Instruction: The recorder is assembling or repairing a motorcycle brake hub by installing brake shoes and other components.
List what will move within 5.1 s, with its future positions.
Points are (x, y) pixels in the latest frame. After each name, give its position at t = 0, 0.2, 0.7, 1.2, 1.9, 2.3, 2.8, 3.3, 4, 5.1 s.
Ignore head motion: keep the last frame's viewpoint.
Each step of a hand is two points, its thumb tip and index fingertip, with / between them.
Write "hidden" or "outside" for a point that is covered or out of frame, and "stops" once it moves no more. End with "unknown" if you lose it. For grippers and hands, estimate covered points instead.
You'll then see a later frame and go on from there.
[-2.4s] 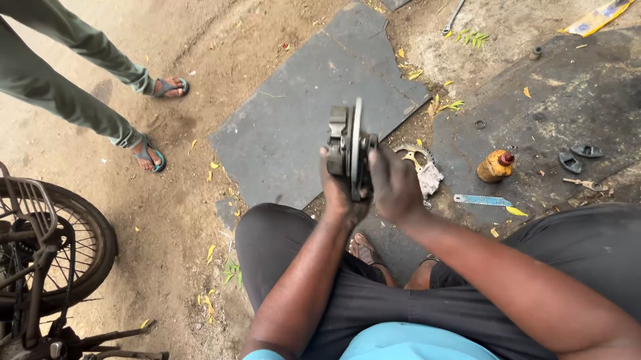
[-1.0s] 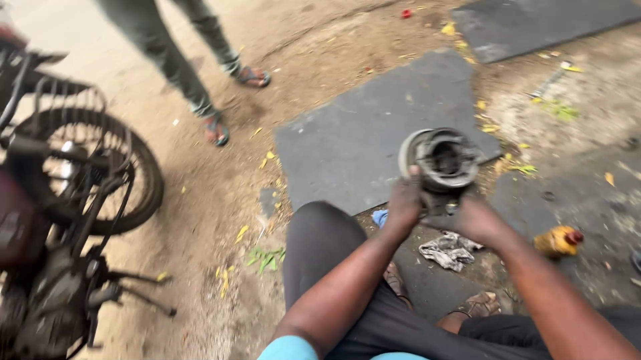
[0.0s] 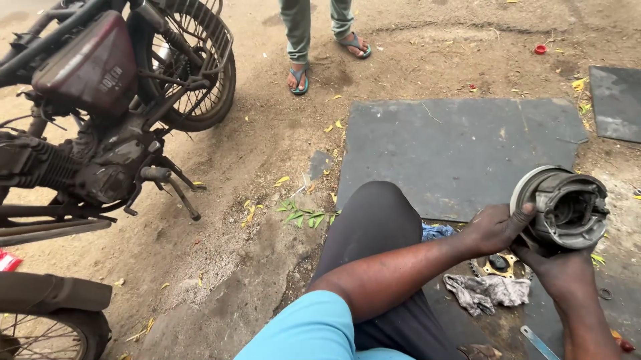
round metal brake plate with brake shoes: (559, 209) (561, 208) (554, 210) (546, 206) (550, 203) (553, 199) (552, 202) (552, 201) (559, 214) (545, 219)
left hand: (530, 209)/(528, 227) (525, 209)/(530, 225) (518, 205)/(527, 220) (495, 209)/(499, 213) (510, 201)/(523, 199) (514, 196)/(530, 200) (513, 199)/(528, 200) (510, 197)/(524, 197) (510, 182)/(530, 203) (515, 201)/(549, 226)
right hand: (511, 244)/(534, 214) (508, 243)/(535, 210) (513, 245)/(555, 208) (517, 239)/(545, 212) (515, 244)/(594, 220) (519, 242)/(592, 221) (512, 244)/(600, 221) (511, 246)/(609, 220) (615, 241)/(606, 230) (584, 239)/(576, 240)

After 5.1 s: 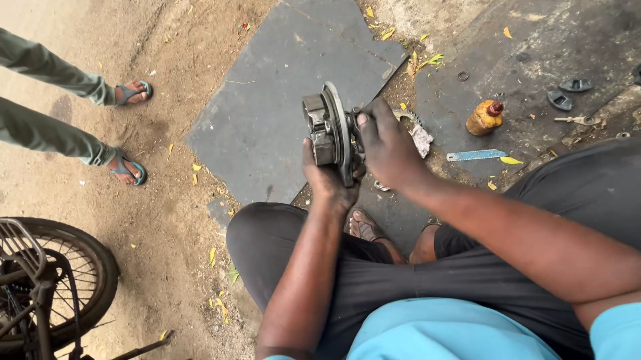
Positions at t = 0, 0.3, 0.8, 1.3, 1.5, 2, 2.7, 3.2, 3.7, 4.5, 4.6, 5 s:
round metal brake plate with brake shoes: (333, 131) (332, 133) (336, 138) (330, 130) (339, 131) (319, 120) (295, 105) (315, 126) (320, 132) (323, 128) (326, 136) (327, 134)
left hand: (309, 139)/(343, 129) (308, 139)/(344, 128) (316, 135)/(346, 126) (314, 136)/(344, 125) (326, 128)/(353, 124) (314, 134)/(336, 122) (293, 150)/(311, 145) (287, 132)/(312, 123) (295, 134)/(315, 115) (289, 145)/(332, 125) stops
right hand: (360, 119)/(362, 120) (359, 122)/(362, 120) (361, 132)/(365, 124) (357, 129)/(363, 121) (364, 122)/(370, 122) (350, 136)/(359, 112) (357, 115)/(361, 102) (349, 128)/(350, 128) (353, 139)/(344, 127) (351, 120)/(347, 121) (346, 125)/(348, 120) (348, 125)/(350, 111)

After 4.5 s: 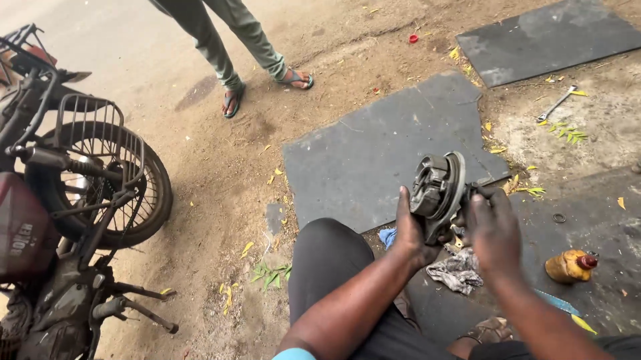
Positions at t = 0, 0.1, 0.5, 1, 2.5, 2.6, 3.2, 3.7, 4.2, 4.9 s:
round metal brake plate with brake shoes: (441, 192) (441, 199) (442, 199) (447, 184) (447, 188) (446, 189) (459, 177) (457, 185) (457, 188) (455, 189)
left hand: (400, 189)/(447, 194) (403, 190)/(448, 197) (404, 191)/(448, 198) (402, 185)/(443, 193) (416, 183)/(457, 198) (414, 180)/(455, 191) (408, 179)/(430, 173) (412, 177)/(438, 175) (410, 181)/(436, 184) (409, 179)/(436, 181)
right hand: (473, 200)/(465, 199) (471, 201)/(470, 198) (473, 202)/(476, 193) (487, 190)/(486, 184) (473, 192)/(469, 188) (473, 200)/(476, 189) (526, 181)/(485, 176) (508, 177)/(478, 188) (505, 175)/(481, 170) (484, 184)/(484, 167)

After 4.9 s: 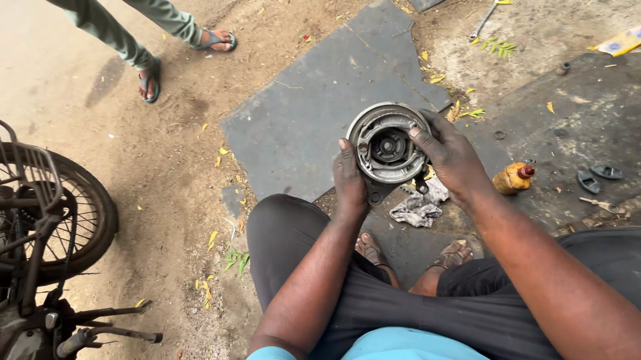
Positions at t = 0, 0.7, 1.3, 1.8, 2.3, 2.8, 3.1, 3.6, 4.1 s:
round metal brake plate with brake shoes: (389, 144) (381, 150) (367, 141) (364, 139) (386, 157) (390, 152) (391, 154) (375, 142) (385, 152)
left hand: (341, 143)/(370, 139) (338, 137)/(365, 136) (327, 141)/(350, 137) (328, 139)/(351, 142) (345, 144)/(369, 147) (348, 144)/(371, 150) (349, 144)/(373, 150) (339, 143)/(362, 146) (343, 148)/(375, 143)
right hand: (413, 133)/(413, 115) (393, 155)/(413, 116) (438, 162)/(584, 79) (436, 163)/(555, 98) (445, 168)/(543, 86) unknown

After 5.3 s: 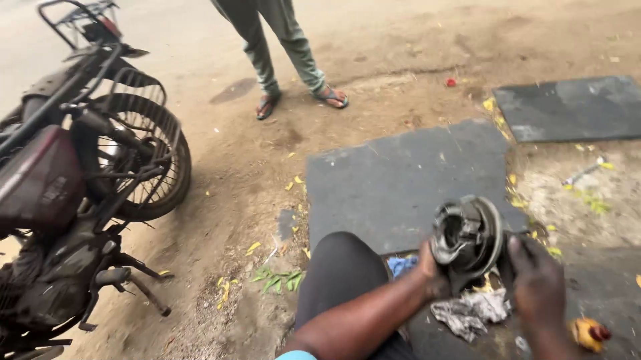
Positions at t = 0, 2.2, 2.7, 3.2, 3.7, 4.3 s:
round metal brake plate with brake shoes: (467, 239) (481, 240) (484, 247) (486, 230) (466, 217) (464, 226)
left hand: (440, 227)/(471, 236) (460, 227)/(488, 239) (464, 226)/(490, 238) (459, 228)/(481, 240) (430, 218)/(458, 230) (447, 218)/(463, 229)

